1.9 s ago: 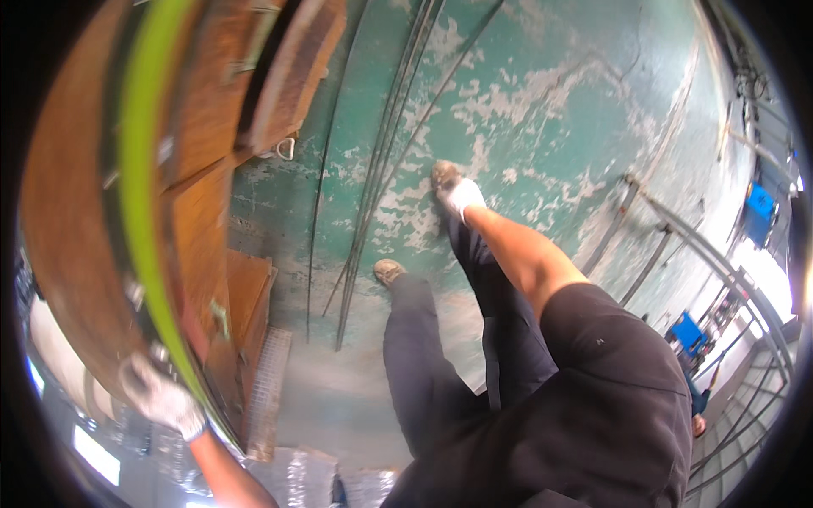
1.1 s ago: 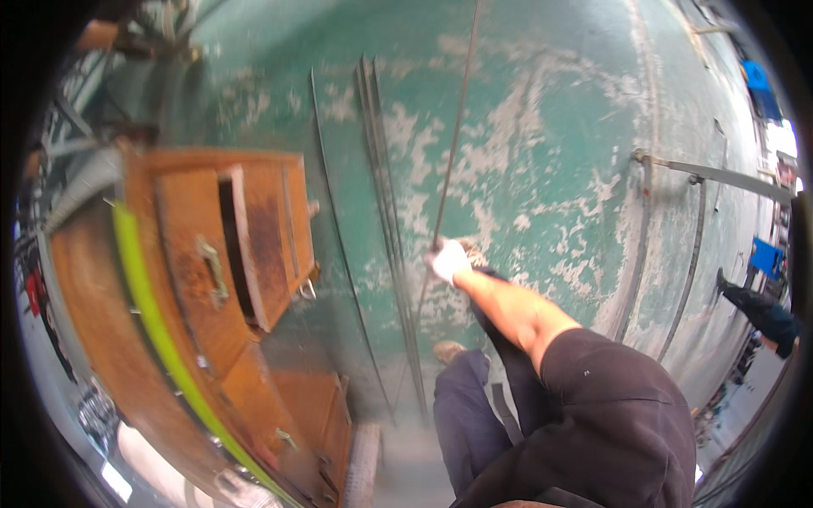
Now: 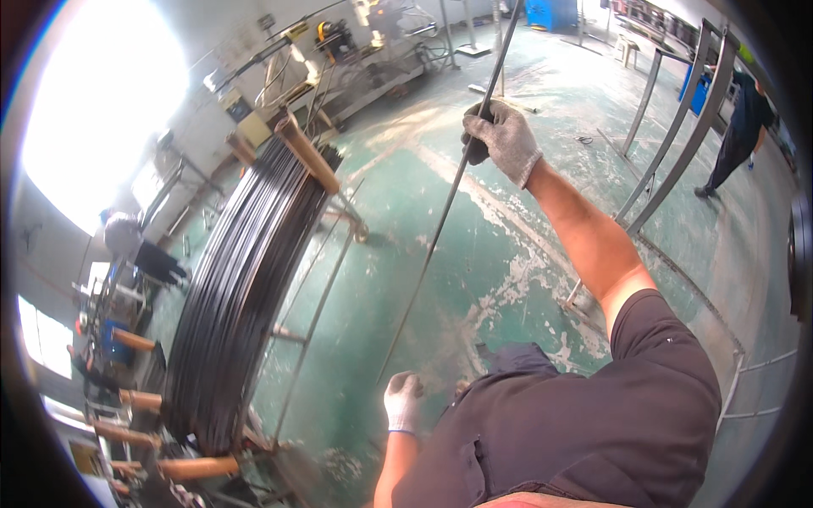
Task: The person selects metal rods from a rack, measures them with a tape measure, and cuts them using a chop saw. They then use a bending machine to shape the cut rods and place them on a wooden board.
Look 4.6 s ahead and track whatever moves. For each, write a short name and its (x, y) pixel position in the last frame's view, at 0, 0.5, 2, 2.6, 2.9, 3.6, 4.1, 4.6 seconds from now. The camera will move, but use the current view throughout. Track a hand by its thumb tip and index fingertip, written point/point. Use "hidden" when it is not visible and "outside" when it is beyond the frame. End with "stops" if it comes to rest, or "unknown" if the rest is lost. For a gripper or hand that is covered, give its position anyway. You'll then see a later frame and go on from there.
long thin dark metal rod: (462, 163) (432, 82) (370, 28) (390, 19) (410, 5) (428, 18) (417, 18) (394, 11)
left hand: (412, 376)/(412, 373) (333, 171)/(340, 164) (301, 60)/(305, 60) (350, 14)/(353, 15) outside (384, 11)/(386, 11) (377, 17)/(379, 16) (349, 25)/(352, 25)
right hand: (466, 118)/(466, 123) (456, 65)/(452, 71) (393, 19)/(392, 21) (416, 19)/(416, 23) (449, 21)/(447, 23) (463, 33)/(459, 34) (446, 21)/(446, 24) (415, 4)/(414, 7)

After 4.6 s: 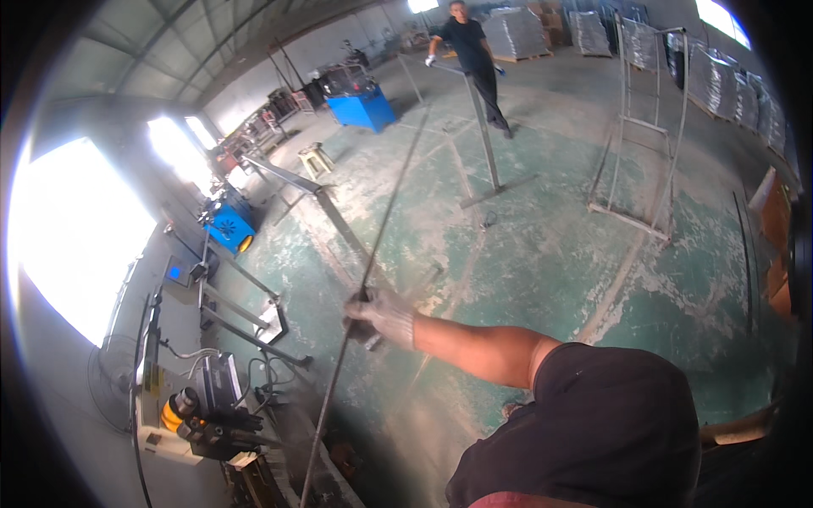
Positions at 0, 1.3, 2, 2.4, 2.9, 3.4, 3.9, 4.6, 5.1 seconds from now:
long thin dark metal rod: (333, 381) outside outside (235, 504) (236, 502) (240, 496) outside outside outside
right hand: (349, 304)/(350, 315) (247, 436)/(252, 437) (227, 464)/(231, 461) (229, 462)/(235, 458) (230, 462)/(236, 459) (233, 472)/(242, 469) (235, 444)/(243, 447) (237, 470)/(244, 468) (235, 471)/(234, 466)

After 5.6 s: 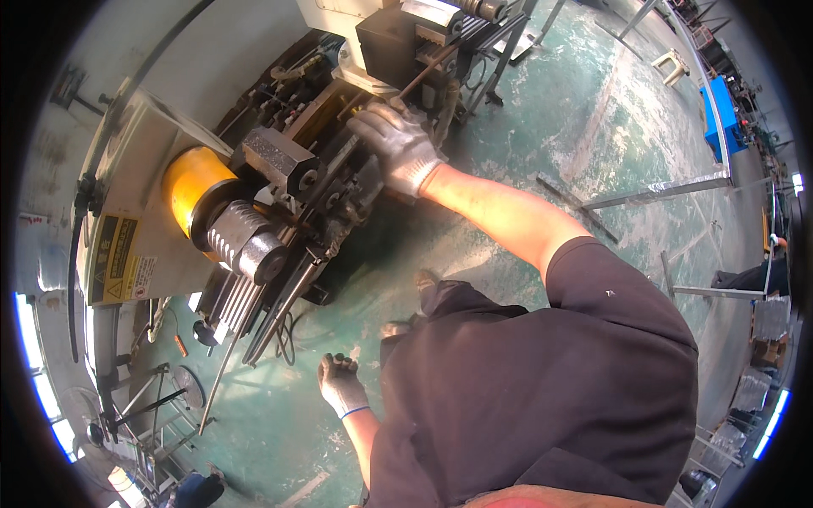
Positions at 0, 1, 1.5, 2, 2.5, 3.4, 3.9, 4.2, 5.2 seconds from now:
long thin dark metal rod: (333, 163) (375, 109) (387, 108) stops
left hand: (323, 357)/(328, 355) (383, 379)/(386, 380) (411, 345)/(411, 343) (381, 357)/(380, 357) (394, 354)/(392, 354) (456, 354)/(454, 353) (471, 388)/(467, 385) (450, 375)/(444, 372) (361, 406)/(357, 402)
right hand: (382, 149)/(354, 122) (388, 125)/(360, 100) (462, 168)/(452, 142) (516, 229)/(513, 222) (489, 215)/(482, 207) (544, 255)/(543, 252) (664, 266)/(658, 240) unknown

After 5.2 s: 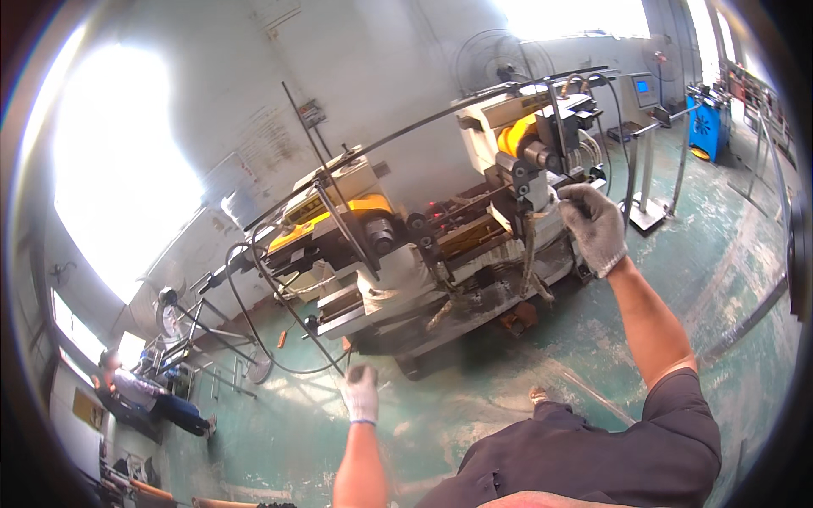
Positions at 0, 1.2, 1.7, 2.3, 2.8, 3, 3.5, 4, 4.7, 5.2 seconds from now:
long thin dark metal rod: (467, 207) (466, 205) (462, 214) (456, 215) (467, 215) (456, 226) (424, 344) outside hidden hidden
left hand: (370, 366)/(370, 365) (309, 156)/(309, 157) (305, 171)/(305, 173) (306, 171)/(299, 176) (315, 172)/(303, 178) (303, 180)/(296, 185) (261, 450)/(252, 452) unknown
right hand: (564, 208)/(561, 197) (487, 196)/(485, 197) (489, 198)/(487, 198) (492, 197)/(489, 196) (494, 205)/(494, 206) (497, 210)/(495, 212) (466, 252)/(459, 258) outside unknown

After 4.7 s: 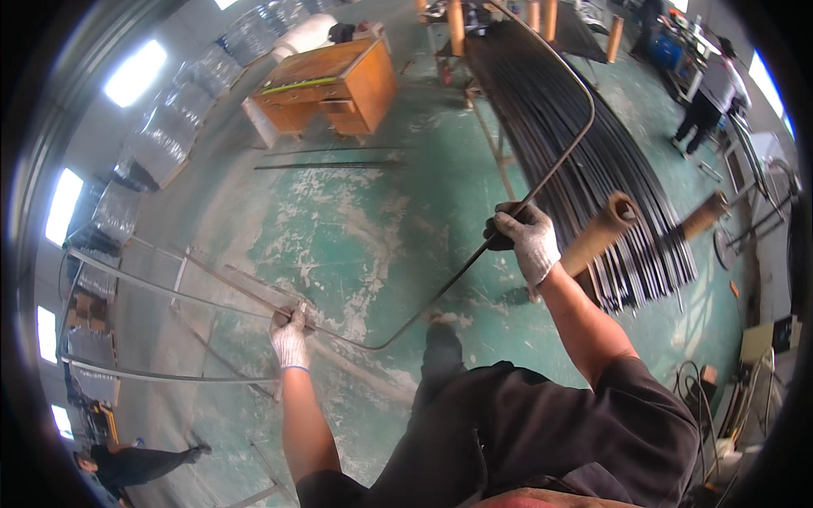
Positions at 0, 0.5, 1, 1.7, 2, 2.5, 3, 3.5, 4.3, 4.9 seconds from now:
long thin dark metal rod: (473, 260) (394, 150) (341, 112) (297, 104) (294, 99) (308, 92) (307, 92) (312, 91) (299, 70) (303, 60)
left hand: (295, 313)/(292, 310) (260, 191)/(259, 188) (252, 132)/(250, 131) (249, 114)/(249, 111) (252, 102)/(253, 99) (275, 91)/(277, 88) (284, 98)/(286, 95) (287, 98)/(289, 95) (276, 66)/(275, 66) (297, 58)/(298, 59)
right hand: (498, 208)/(496, 205) (485, 81)/(486, 79) (433, 60)/(427, 66) (365, 72)/(360, 75) (347, 74)/(352, 78) (334, 81)/(344, 80) (318, 86)/(320, 87) (322, 85)/(323, 86) (306, 73)/(309, 72) (295, 67)/(298, 68)

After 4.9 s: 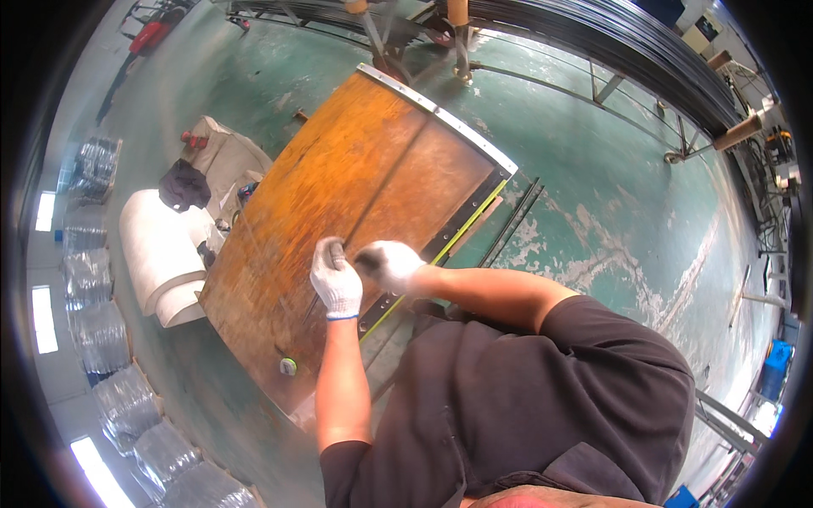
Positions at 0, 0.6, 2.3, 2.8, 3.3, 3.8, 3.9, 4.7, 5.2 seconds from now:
long thin dark metal rod: (354, 231) (417, 258) (431, 257) (423, 252) (420, 258) (427, 251) (427, 250) (430, 245) (416, 259)
left hand: (338, 244)/(340, 243) (382, 297)/(378, 291) (375, 292)/(371, 292) (385, 308)/(369, 305) (390, 315)/(367, 308) (391, 313)/(367, 306) (393, 317)/(365, 306) (392, 317)/(368, 307) (399, 310)/(376, 303)
right hand: (364, 263)/(361, 257) (436, 235)/(439, 229) (460, 214)/(462, 210) (453, 216)/(457, 212) (454, 218)/(457, 214) (453, 218)/(455, 212) (452, 217)/(456, 213) (453, 214)/(459, 210) (441, 243)/(439, 232)

